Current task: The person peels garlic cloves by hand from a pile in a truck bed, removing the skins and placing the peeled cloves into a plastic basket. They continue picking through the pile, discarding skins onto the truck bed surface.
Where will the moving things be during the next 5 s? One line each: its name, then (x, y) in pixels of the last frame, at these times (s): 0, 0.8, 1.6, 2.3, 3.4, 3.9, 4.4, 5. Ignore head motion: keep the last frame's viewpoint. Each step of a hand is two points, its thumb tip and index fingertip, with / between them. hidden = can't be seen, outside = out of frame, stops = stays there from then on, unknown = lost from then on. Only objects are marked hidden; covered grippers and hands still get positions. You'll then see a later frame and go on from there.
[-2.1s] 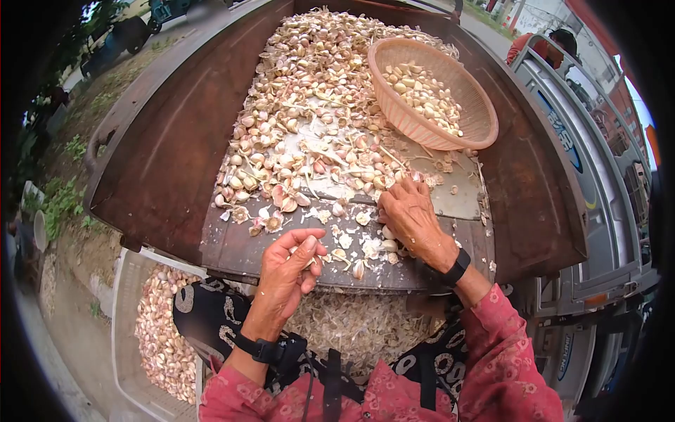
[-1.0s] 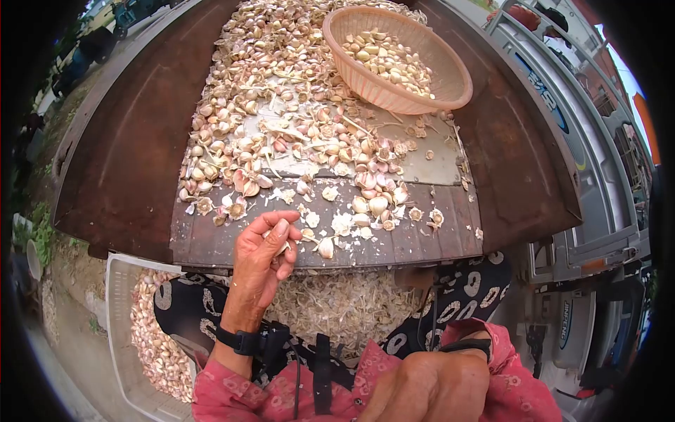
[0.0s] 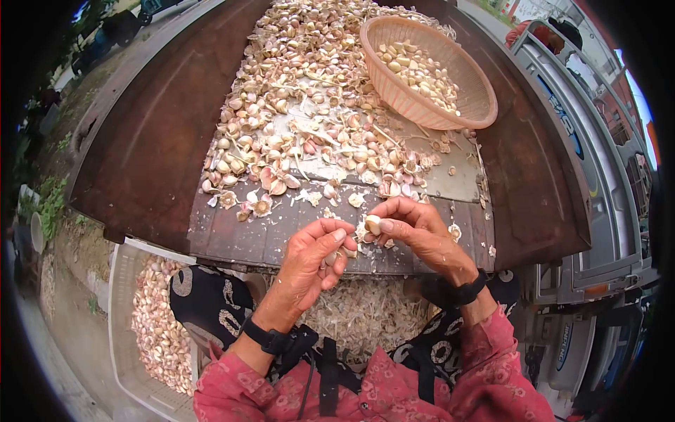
handful of garlic cloves: (333, 256) (332, 256) (331, 262) hidden (319, 269) (319, 247) stops
partial garlic bulb: hidden (397, 217) (356, 232) hidden (351, 236) (402, 180) hidden hidden
white garlic clove: hidden hidden hidden hidden hidden hidden (365, 213) (440, 400)
left hand: (339, 230)/(349, 229) (341, 233)/(348, 229) (352, 236)/(355, 230) outside (319, 232)/(340, 227) (314, 221)/(333, 215) (307, 213)/(323, 214) (308, 214)/(327, 217)
right hand: (382, 223)/(371, 219) (403, 224)/(402, 209) (365, 241)/(363, 223) outside (358, 240)/(354, 225) (408, 181)/(407, 153) (373, 218)/(373, 208) (465, 387)/(430, 365)

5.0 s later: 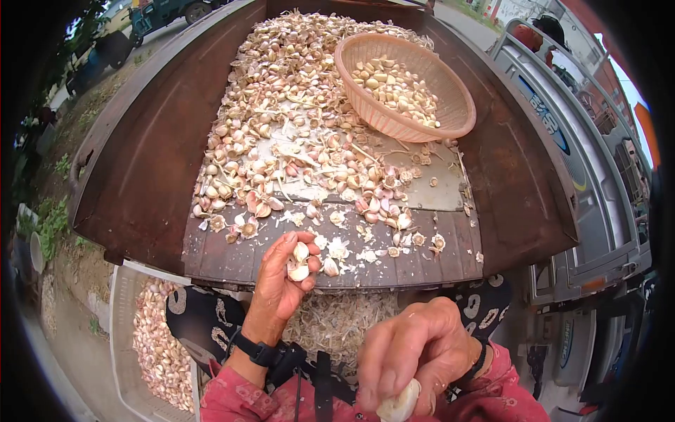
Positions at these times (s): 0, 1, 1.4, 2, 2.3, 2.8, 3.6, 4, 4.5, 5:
handful of garlic cloves: (298, 263) (300, 263) (301, 263) (315, 264) (324, 266) (325, 256) (167, 314) hidden hidden hidden
pink garlic clove: hidden hidden hidden hidden hidden hidden (374, 200) (416, 289) (426, 265) hidden
left hand: (289, 235)/(307, 236) (289, 232)/(308, 237) (293, 233)/(310, 239) (305, 234)/(325, 241) (311, 231)/(339, 240) (310, 230)/(333, 233) (144, 297)/(157, 277) (117, 336)/(105, 324) (335, 229)/(341, 208) (354, 218)/(359, 206)
right hand: (425, 392)/(386, 370) (415, 153)/(416, 144) (374, 210)/(378, 200) outside (380, 365)/(362, 355) (374, 222)/(380, 216) (383, 206)/(379, 204) (431, 288)/(420, 277) (443, 263)/(425, 249) (377, 215)/(386, 210)

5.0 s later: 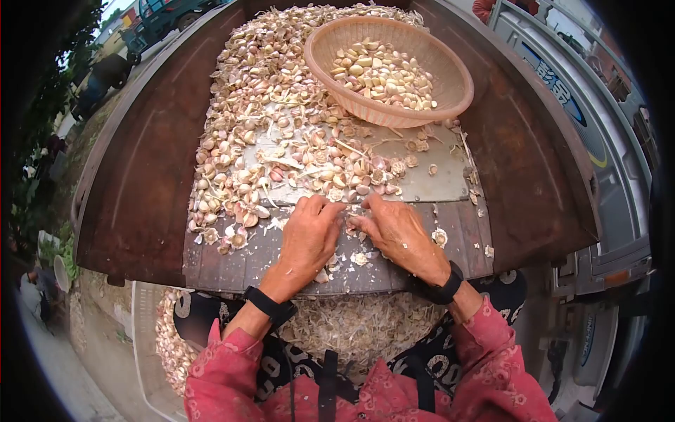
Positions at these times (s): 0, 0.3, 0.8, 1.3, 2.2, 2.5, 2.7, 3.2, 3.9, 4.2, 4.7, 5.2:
yellowish garlic clove cluster: hidden hidden (424, 242) (424, 242) (401, 223) (398, 220) (384, 241) (380, 283) (393, 348) (402, 414) (360, 291) (350, 264)
handful of pinkish garlic cloves: hidden hidden hidden hidden (342, 251) (343, 257) hidden hidden hidden hidden hidden (341, 297)
left hand: (337, 221)/(341, 208) (341, 232)/(343, 215) outside outside (332, 243)/(343, 241) (338, 251)/(349, 243) (363, 252)/(365, 248) (377, 290)/(378, 276) outside (404, 413)/(396, 381) (341, 271)/(366, 279) (336, 260)/(355, 259)
right hand: (360, 216)/(371, 210) (354, 224)/(364, 219) outside outside (375, 231)/(374, 211) (400, 227)/(401, 209) (389, 254)/(388, 233) (388, 292)/(389, 269) outside (401, 392)/(413, 393) (376, 307)/(375, 289) (358, 297)/(350, 273)

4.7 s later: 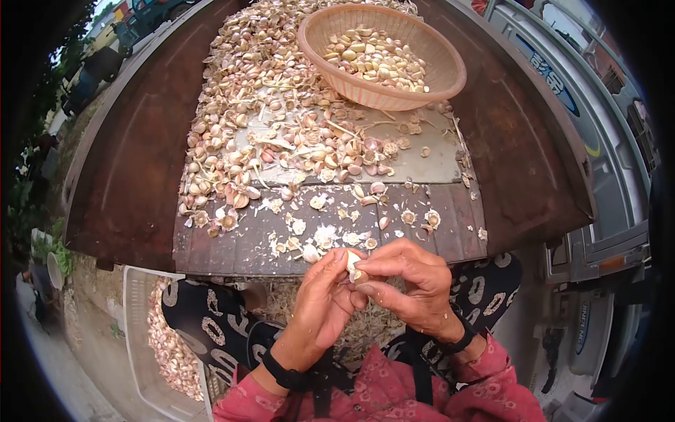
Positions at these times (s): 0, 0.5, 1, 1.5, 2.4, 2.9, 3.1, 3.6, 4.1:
yellowish garlic clove cluster: (354, 266) (343, 239) (370, 163) hidden hidden hidden hidden hidden hidden
handful of pinkish garlic cloves: hidden (334, 276) (323, 258) (306, 239) (309, 239) (309, 239) (308, 239) (305, 238) (303, 232)
left hand: (334, 247)/(360, 255) (329, 237)/(348, 236) (326, 221)/(353, 227) (301, 208)/(324, 208) (305, 208)/(328, 210) (305, 207)/(328, 210) (303, 207)/(328, 210) (297, 208)/(324, 210) (287, 199)/(322, 200)
right hand: (371, 283)/(370, 263) (352, 274)/(343, 248) (379, 172)/(375, 152) (380, 191)/(379, 181) outside outside (404, 303)/(382, 292) (385, 227)/(380, 217) (362, 204)/(359, 193)

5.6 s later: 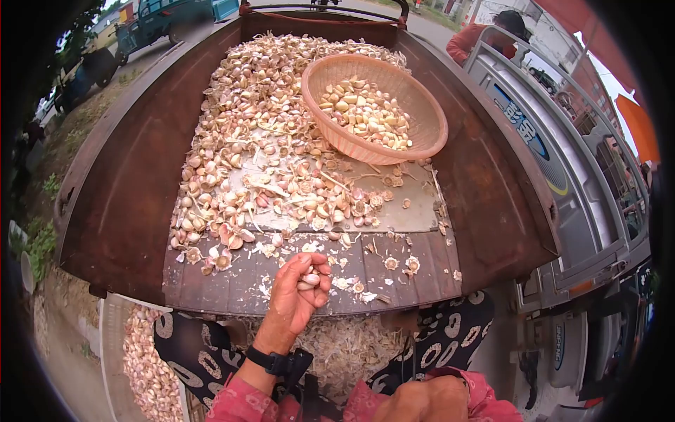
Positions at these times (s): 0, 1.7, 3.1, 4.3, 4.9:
left hand: (304, 257)/(319, 260) outside (305, 257)/(318, 258) (311, 254)/(324, 256) (314, 257)/(326, 256)
right hand: outside outside outside (406, 213)/(403, 208) (388, 229)/(384, 228)

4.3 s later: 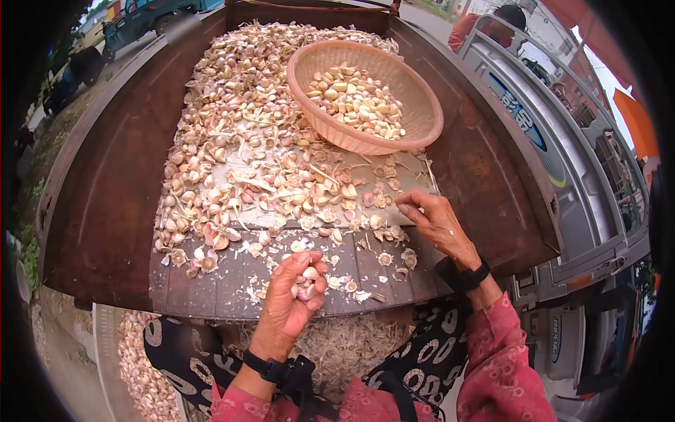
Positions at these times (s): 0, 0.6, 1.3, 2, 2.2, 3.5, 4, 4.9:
handful of pinkish garlic cloves: (306, 284) (306, 283) (305, 285) (306, 283) (306, 285) (305, 272) (299, 268) (305, 268)
left hand: (299, 255)/(314, 255) (304, 257)/(316, 255) (303, 257)/(316, 257) (302, 256)/(317, 257) (303, 256)/(318, 257) (292, 247)/(310, 245) (286, 246)/(302, 239) (295, 245)/(307, 238)
right hand: (401, 207)/(397, 201) (381, 225)/(378, 224) outside (360, 195)/(356, 186) (371, 197)/(365, 183) (342, 202)/(345, 194) (324, 201)/(328, 193) (381, 133)/(368, 132)

